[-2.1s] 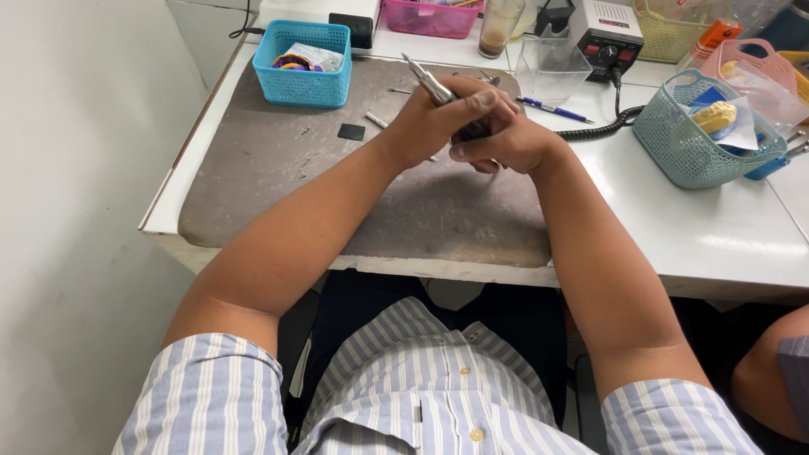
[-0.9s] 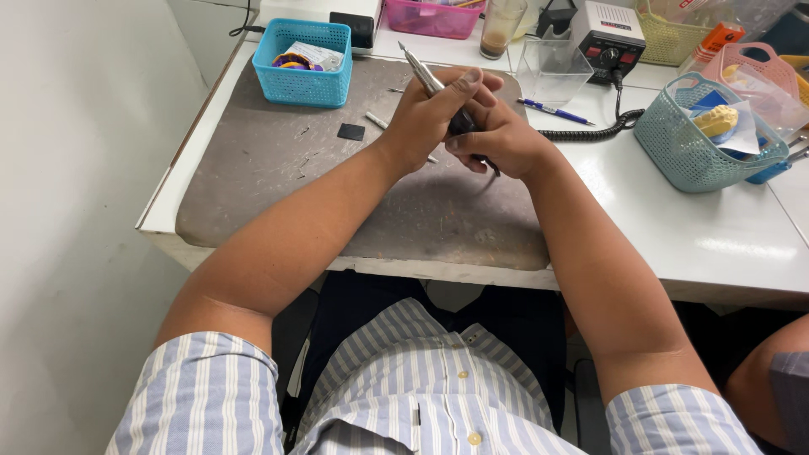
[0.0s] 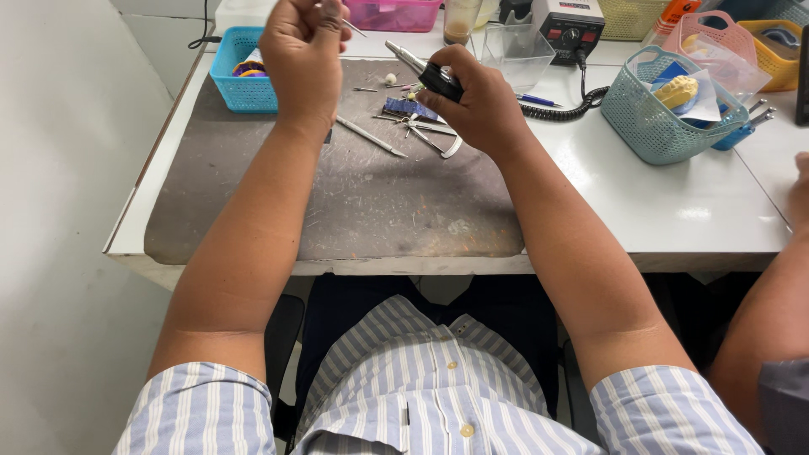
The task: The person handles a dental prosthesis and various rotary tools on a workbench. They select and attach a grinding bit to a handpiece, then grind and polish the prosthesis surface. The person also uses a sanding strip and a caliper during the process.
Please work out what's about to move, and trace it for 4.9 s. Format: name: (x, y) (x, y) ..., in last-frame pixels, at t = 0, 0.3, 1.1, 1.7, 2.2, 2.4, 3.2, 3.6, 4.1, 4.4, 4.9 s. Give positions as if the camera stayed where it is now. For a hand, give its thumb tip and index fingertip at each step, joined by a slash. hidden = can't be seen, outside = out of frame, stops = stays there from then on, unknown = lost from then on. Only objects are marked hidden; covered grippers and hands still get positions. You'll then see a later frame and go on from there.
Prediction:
black and silver rotary handpiece: (434, 76) (447, 69) (443, 73) (447, 71) (538, 52) (586, 52) hidden hidden hidden hidden hidden
thin metal grinding bit: (354, 28) (377, 34) (379, 37) (390, 35) hidden hidden hidden hidden hidden hidden hidden
metal dental caliper: (437, 136) (437, 136) (437, 136) (437, 136) (437, 136) (437, 136) (437, 136) (437, 136) (424, 126) (435, 142) (469, 123)
silver scalpel: (370, 136) (370, 136) (370, 136) (370, 136) (370, 136) (370, 136) (370, 136) (370, 136) (370, 136) (388, 148) (411, 114)
left hand: outside outside outside/(375, 13) (377, 4)/(388, 4) (373, 22)/(389, 23) (392, 38)/(400, 39) (457, 156)/(453, 149) (440, 171)/(431, 160) (379, 122)/(399, 110) (385, 155)/(389, 146) (400, 125)/(422, 109)
right hand: (417, 97)/(437, 68) (427, 88)/(450, 60) (423, 94)/(446, 64) (429, 85)/(463, 62) (569, 18)/(532, 44) (625, 12)/(577, 37) unknown

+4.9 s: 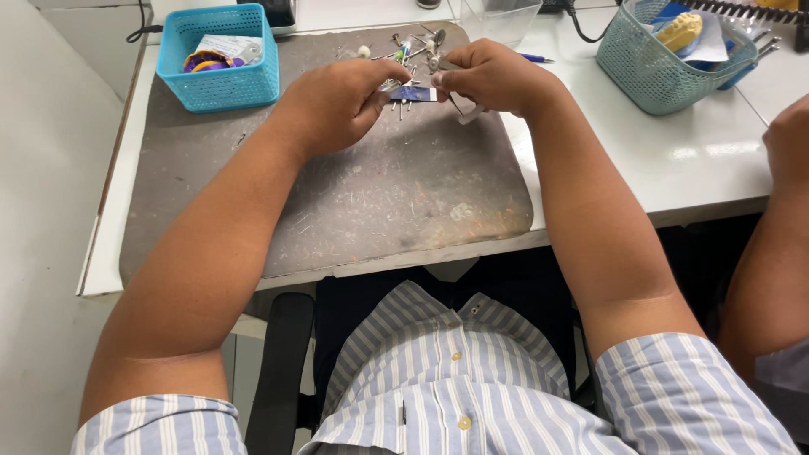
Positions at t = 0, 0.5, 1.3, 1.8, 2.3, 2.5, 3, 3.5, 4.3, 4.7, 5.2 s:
metal dental caliper: (458, 91) (464, 73) (447, 72) (446, 76) (451, 89) (437, 99) (440, 106) (437, 106) (440, 105) (438, 102) (445, 106)
silver scalpel: (388, 86) (395, 99) (381, 108) (378, 107) (379, 124) (381, 126) (386, 128) (381, 131) (385, 135) stops
left hand: (377, 97)/(400, 77) (388, 108)/(416, 78) (383, 110)/(413, 78) (383, 110)/(411, 76) (381, 125)/(404, 101) (379, 133)/(401, 120) (375, 142)/(398, 123) (376, 143)/(401, 124) stops
right hand: (436, 85)/(442, 98) (446, 64)/(453, 79) (438, 69)/(443, 76) (436, 72)/(441, 78) (438, 92)/(447, 88) (435, 104)/(444, 84) (442, 105)/(441, 94) (438, 106)/(440, 94) (435, 120)/(437, 92) (433, 120)/(434, 91) (549, 24)/outside

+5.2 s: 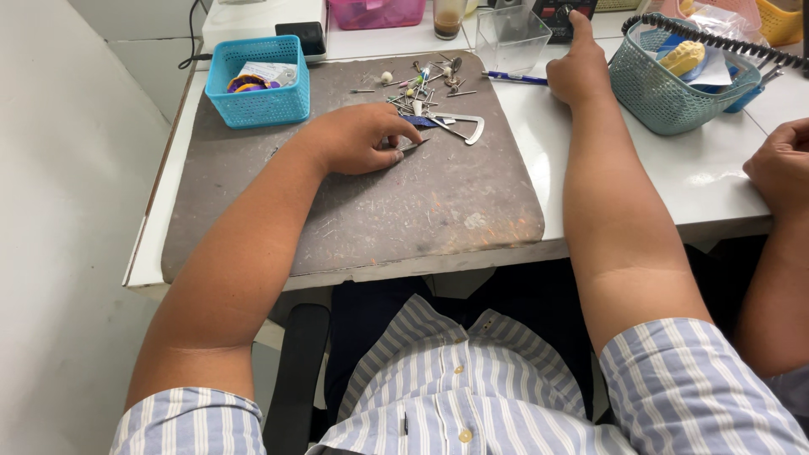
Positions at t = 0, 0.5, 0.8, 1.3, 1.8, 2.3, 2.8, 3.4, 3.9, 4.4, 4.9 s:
drinking glass with coffee: (447, 16) (447, 16) (447, 16) (447, 16) (447, 16) (447, 16) outside outside (501, 94) (518, 68) (530, 57)
left hand: (400, 159)/(424, 143) (402, 159)/(425, 143) (401, 158)/(423, 143) (401, 159)/(423, 143) (401, 159)/(424, 143) (396, 155)/(421, 143) (399, 158)/(414, 132) (402, 148)/(406, 128) (404, 160)/(409, 138) stops
right hand: (557, 52)/outside (544, 57)/outside (545, 57)/outside (546, 56)/outside (545, 57)/outside outside (425, 1)/outside (462, 28)/outside (508, 126)/(470, 68) (509, 118)/(466, 55) (518, 128)/(473, 59)

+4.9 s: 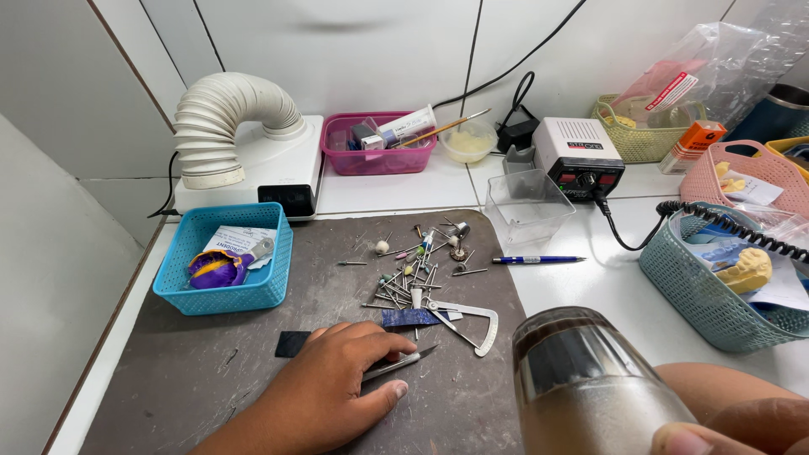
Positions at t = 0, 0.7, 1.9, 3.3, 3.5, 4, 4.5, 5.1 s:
silver scalpel: (391, 367) (391, 366) (393, 371) (382, 340) (382, 340) (379, 342) (373, 341) (372, 341)
drinking glass with coffee: (590, 394) (597, 389) (464, 165) stops
left hand: (400, 393)/(409, 350) (401, 396)/(412, 354) (398, 399)/(408, 357) (363, 356)/(365, 342) (364, 355)/(367, 339) (366, 359)/(369, 341) (360, 362)/(374, 330) (359, 364)/(375, 332)
right hand: outside/(505, 454) outside/(500, 398) (460, 174)/(480, 135) (460, 309)/(462, 287) (458, 309)/(463, 288) (461, 307)/(463, 287) (463, 296)/(463, 283) (453, 292)/(465, 281)

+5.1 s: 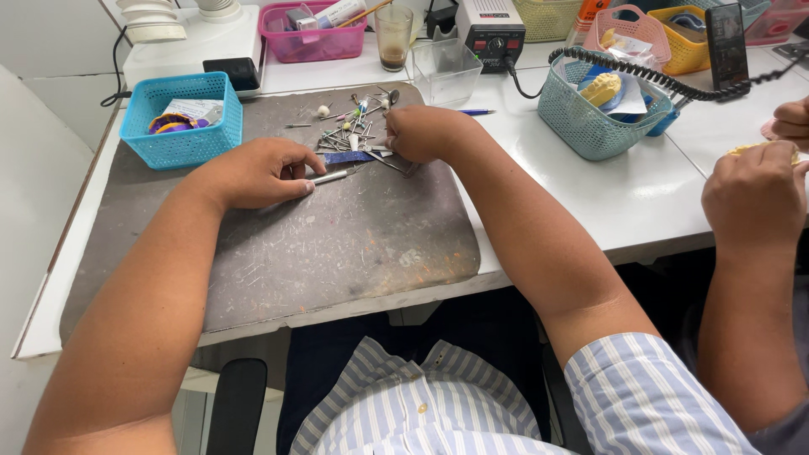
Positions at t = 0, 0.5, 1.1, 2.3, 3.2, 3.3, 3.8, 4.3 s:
metal dental caliper: (389, 157) (390, 157) (389, 156) (386, 151) (403, 154) (409, 152) (414, 161) (414, 161)
left hand: (311, 192)/(323, 173) (311, 193)/(323, 173) (311, 192)/(323, 172) (314, 192)/(322, 175) (312, 186)/(311, 176) (308, 188)/(310, 181) (329, 159)/(324, 147) (330, 152)/(324, 148)
right hand: (387, 144)/(397, 139) (388, 144)/(396, 138) (393, 144)/(397, 140) (388, 175)/(401, 148) (396, 165)/(408, 146) (399, 163)/(411, 143) (382, 152)/(375, 139) (386, 150)/(372, 138)

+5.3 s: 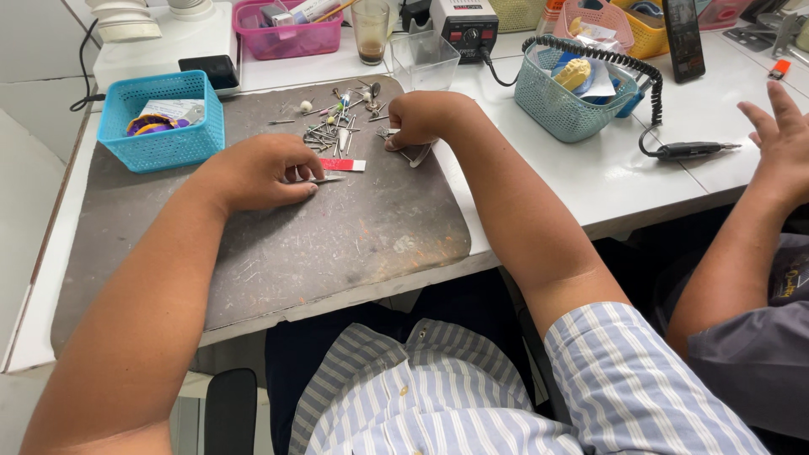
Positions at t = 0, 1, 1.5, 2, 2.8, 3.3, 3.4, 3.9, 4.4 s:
metal dental caliper: (407, 145) (375, 110) (373, 86) (373, 110) (380, 48) (345, 80) (332, 98) (323, 125) (321, 133)
silver scalpel: (316, 181) (289, 144) (293, 180) (288, 180) (254, 184) stops
left hand: (314, 190)/(319, 180) (289, 157)/(287, 145) (296, 190)/(296, 180) (298, 191)/(297, 180) (300, 168)/(304, 150) (306, 121)/(292, 91) (307, 118)/(292, 86) (314, 121)/(307, 117) (318, 126)/(311, 124)
right hand: (385, 153)/(401, 135) (385, 130)/(397, 121) (376, 95)/(389, 90) (375, 108)/(383, 96) (339, 53)/(356, 82) (326, 108)/(362, 115) (325, 124)/(359, 117) (337, 150)/(342, 127) (330, 160)/(328, 131)

